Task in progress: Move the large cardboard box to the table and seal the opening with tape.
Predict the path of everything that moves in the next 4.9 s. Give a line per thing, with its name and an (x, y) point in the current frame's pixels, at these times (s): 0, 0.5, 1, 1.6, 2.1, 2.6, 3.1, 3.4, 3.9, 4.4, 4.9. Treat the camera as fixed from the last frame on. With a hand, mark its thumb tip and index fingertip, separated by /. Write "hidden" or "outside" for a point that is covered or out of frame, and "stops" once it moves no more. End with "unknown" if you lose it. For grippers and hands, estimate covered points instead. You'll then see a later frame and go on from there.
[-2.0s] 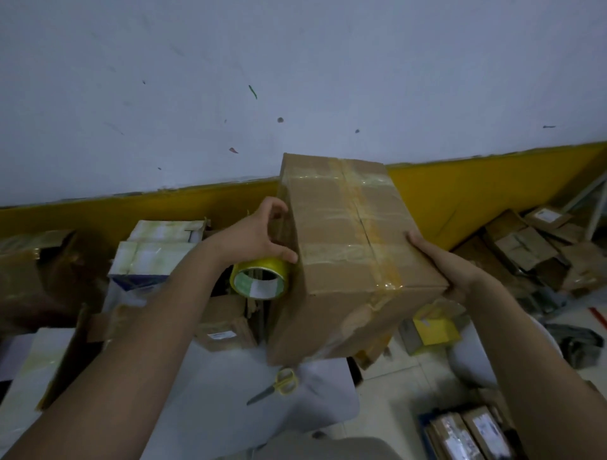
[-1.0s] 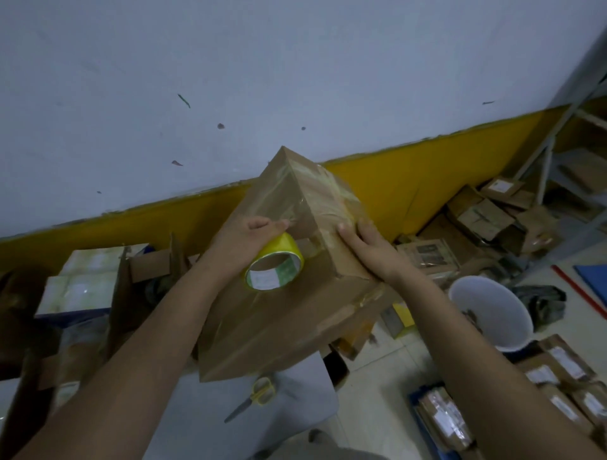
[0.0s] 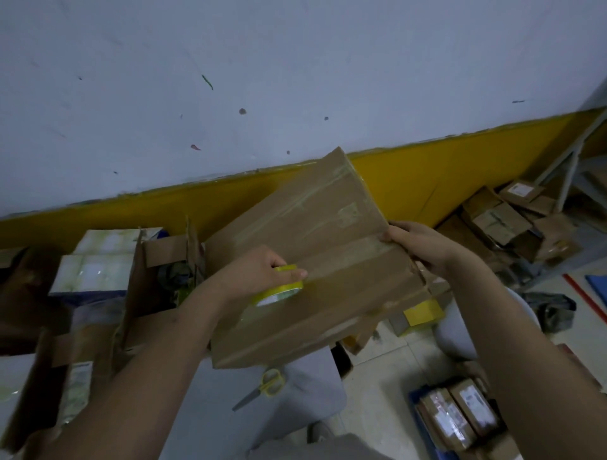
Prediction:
large brown cardboard box: (313, 266) (278, 285) (278, 286) (283, 286) (281, 288) (285, 288) (296, 290) (296, 291) (293, 297) (298, 292) (317, 282)
yellow tape roll: (280, 286) (283, 296) (270, 304) (233, 306) (230, 305) (231, 311) (222, 325) (185, 339) (188, 340) (193, 337) (204, 343)
left hand: (308, 271)/(272, 282) (305, 280)/(283, 297) (284, 298)/(256, 301) (257, 295)/(228, 299) (247, 291)/(228, 301) (257, 298)/(230, 301) (250, 310)/(218, 311) (217, 324)/(186, 328) (214, 326)/(188, 329) (224, 318)/(191, 326) (229, 327)/(203, 343)
right hand: (375, 230)/(371, 232) (353, 273)/(358, 274) (359, 269)/(365, 271) (298, 290)/(316, 267) (279, 295)/(296, 270) (284, 297)/(295, 272) (301, 295)/(312, 268) (299, 297)/(311, 270) (210, 358)/(229, 305) (237, 377)/(233, 310) (277, 367)/(261, 303)

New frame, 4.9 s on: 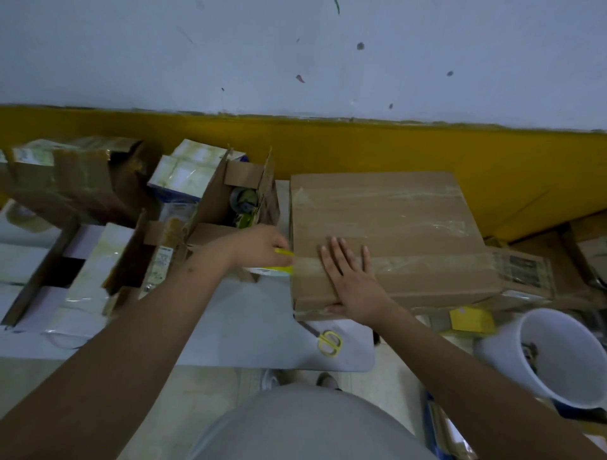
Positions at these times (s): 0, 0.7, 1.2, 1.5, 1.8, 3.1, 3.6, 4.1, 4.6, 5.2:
large brown cardboard box: (387, 245) (385, 245) (384, 246) (388, 252) (376, 242) (351, 224) (361, 217) (347, 210) (356, 207) (351, 206)
yellow tape roll: (270, 262) (282, 272) (279, 275) (288, 267) (285, 231) (389, 192) (404, 191) (348, 175) (273, 147) (248, 164)
left hand: (295, 256)/(269, 262) (289, 273)/(275, 274) (297, 247)/(291, 261) (316, 233)/(298, 244) (340, 196)/(310, 211) (459, 159)/(421, 162) (445, 164)/(418, 180) (382, 141)/(348, 169) (316, 154)/(272, 137) (298, 170)/(259, 158)
right hand: (323, 309)/(326, 247) (313, 306)/(304, 265) (460, 240)/(495, 253) (478, 257)/(483, 283) (467, 263)/(459, 291) (417, 153)/(400, 164) (427, 156)/(426, 171) (423, 153)/(439, 151) (426, 149)/(455, 141) (421, 146)/(450, 136)

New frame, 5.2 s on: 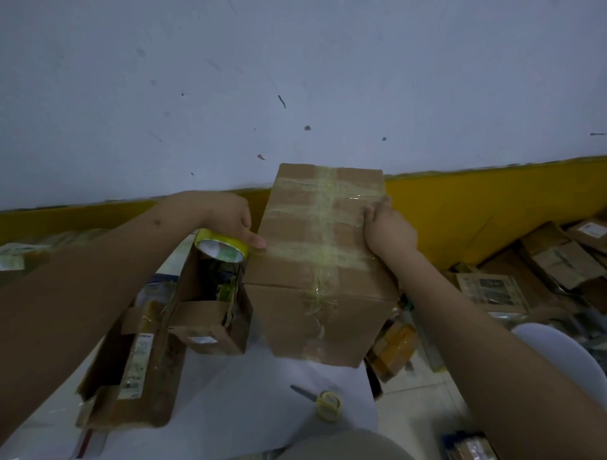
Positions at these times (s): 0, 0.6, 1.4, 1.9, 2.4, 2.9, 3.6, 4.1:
large brown cardboard box: (322, 264) (332, 260) (319, 265) (322, 266) (349, 265) (357, 267) (356, 269) (356, 276)
yellow tape roll: (223, 244) (237, 270) (234, 274) (242, 280) (268, 270) (292, 257) (357, 236) (409, 260)
left hand: (269, 242)/(232, 237) (277, 252)/(252, 263) (251, 256)/(253, 268) (268, 275)/(265, 270) (303, 268)/(295, 244) (330, 254)/(321, 229) (362, 217)/(335, 235) (429, 241)/(393, 258)
right hand: (371, 204)/(393, 192) (357, 200)/(388, 185) (275, 238)/(300, 202) (311, 218)/(338, 191) (403, 232)/(410, 259) (423, 235)/(417, 258) (438, 244)/(442, 265) (430, 245)/(433, 260)

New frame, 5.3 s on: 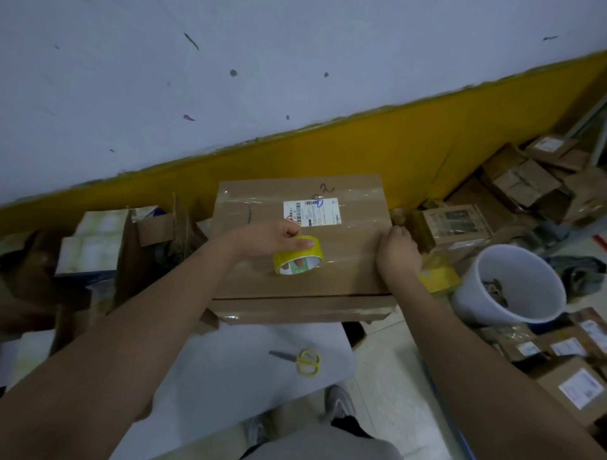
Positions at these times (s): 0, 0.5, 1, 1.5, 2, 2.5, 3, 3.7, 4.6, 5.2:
large brown cardboard box: (303, 248) (305, 249) (307, 248) (305, 248) (305, 247) (310, 249) (319, 251) (322, 256) (290, 218) (248, 231)
yellow tape roll: (298, 256) (266, 253) (227, 252) (219, 259) (221, 263) (219, 275) (201, 305) (219, 321) (200, 234) (281, 183)
left hand: (314, 241)/(296, 252) (285, 247)/(269, 253) (247, 242)/(224, 253) (240, 252)/(217, 247) (238, 257)/(219, 264) (229, 258)/(200, 272) (224, 289)/(193, 302) (234, 305)/(217, 313) (271, 206)/(232, 191) (320, 157)/(293, 157)
right hand: (388, 229)/(394, 231) (370, 234)/(387, 217) (367, 232)/(382, 214) (353, 233)/(378, 213) (300, 243)/(317, 220) (267, 257)/(276, 229) (282, 265)/(285, 236) (298, 265)/(309, 228) (380, 222)/(392, 240) (295, 191)/(285, 200)

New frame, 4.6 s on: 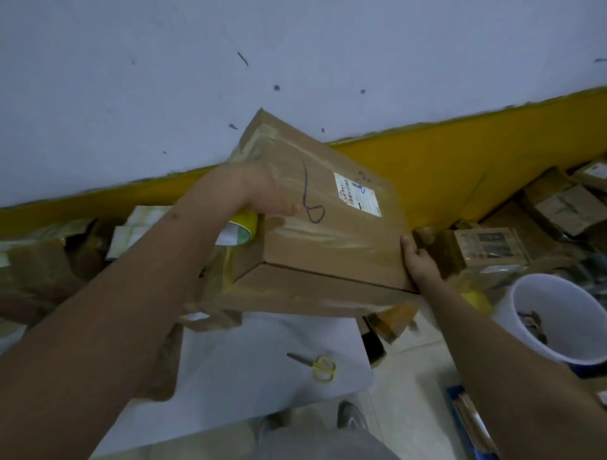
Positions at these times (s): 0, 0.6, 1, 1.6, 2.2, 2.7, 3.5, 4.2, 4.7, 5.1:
large brown cardboard box: (318, 223) (276, 232) (287, 227) (291, 224) (298, 216) (288, 217) (284, 212) stops
yellow tape roll: (235, 228) (312, 187) (330, 189) (169, 198) (229, 251) (230, 254) (227, 249) (231, 256) (217, 271) (217, 269)
yellow-handled scissors: (315, 365) (315, 365) (315, 365) (315, 365) (315, 365) (315, 365) (312, 365) (191, 190) (191, 174) (209, 277)
left hand: (302, 205)/(267, 191) (350, 162)/(325, 163) (325, 188)/(317, 170) (156, 191)/(152, 187) (233, 233)/(224, 228) (243, 264)/(237, 219) (204, 314)/(204, 296) (227, 236)/(236, 228) (215, 245)/(214, 252) (210, 246)/(213, 253)
right hand: (405, 233)/(417, 253) (324, 196)/(314, 204) (337, 186)/(338, 186) (318, 166)/(326, 174) (308, 151)/(335, 134) (248, 188)/(272, 157) (324, 360)/(324, 359) (185, 213)/(173, 209) (173, 173)/(195, 203) (189, 274)/(220, 305)

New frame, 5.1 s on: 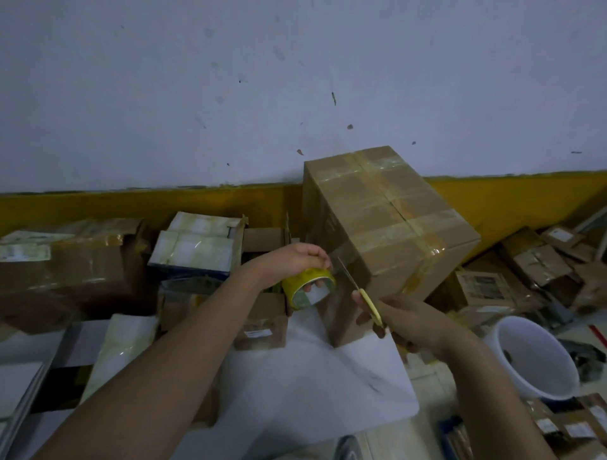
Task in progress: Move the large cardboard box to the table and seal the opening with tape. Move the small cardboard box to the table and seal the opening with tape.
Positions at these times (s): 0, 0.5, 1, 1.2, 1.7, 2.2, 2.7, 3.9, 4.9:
large brown cardboard box: (381, 239) (381, 239) (381, 239) (381, 239) (381, 239) (381, 239) (381, 239) (381, 239) (409, 248)
yellow tape roll: (308, 286) (303, 291) (286, 330) (300, 346) (285, 361) (261, 454) outside hidden hidden
yellow-handled scissors: (361, 292) (348, 286) (334, 357) (333, 374) (331, 380) stops
left hand: (328, 263)/(330, 270) (326, 267)/(325, 275) (306, 307)/(308, 312) (308, 329)/(314, 322) (294, 344)/(294, 333) (276, 432)/(257, 413) outside (263, 358)/(241, 353) (383, 233)/(373, 250)
right hand: (357, 287)/(360, 321) (346, 289)/(347, 314) (339, 370)/(339, 379) (341, 380)/(344, 376) (318, 325)/(309, 341) (268, 413)/(279, 416) (255, 445)/(266, 445) (304, 331)/(305, 338) (450, 216)/(441, 220)

